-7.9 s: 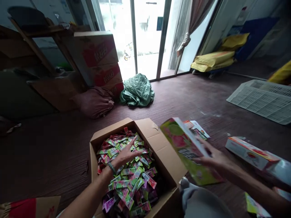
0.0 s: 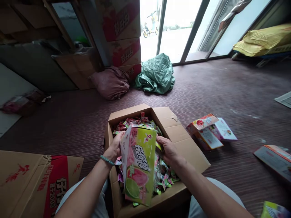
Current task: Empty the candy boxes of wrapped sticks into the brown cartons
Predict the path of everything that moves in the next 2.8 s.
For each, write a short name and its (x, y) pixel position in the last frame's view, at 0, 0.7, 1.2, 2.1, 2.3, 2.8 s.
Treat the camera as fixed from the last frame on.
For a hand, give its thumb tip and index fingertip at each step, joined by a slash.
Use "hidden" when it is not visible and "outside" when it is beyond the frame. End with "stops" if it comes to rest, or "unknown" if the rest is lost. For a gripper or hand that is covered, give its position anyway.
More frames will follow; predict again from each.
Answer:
green and pink candy box: (139, 163) (132, 145) (128, 138) hidden hidden (120, 124)
right hand: (153, 136)/(153, 137) (150, 134)/(148, 136) (148, 131)/(147, 133) (127, 148)/(125, 138) (137, 138)/(135, 129) (143, 135)/(143, 128)

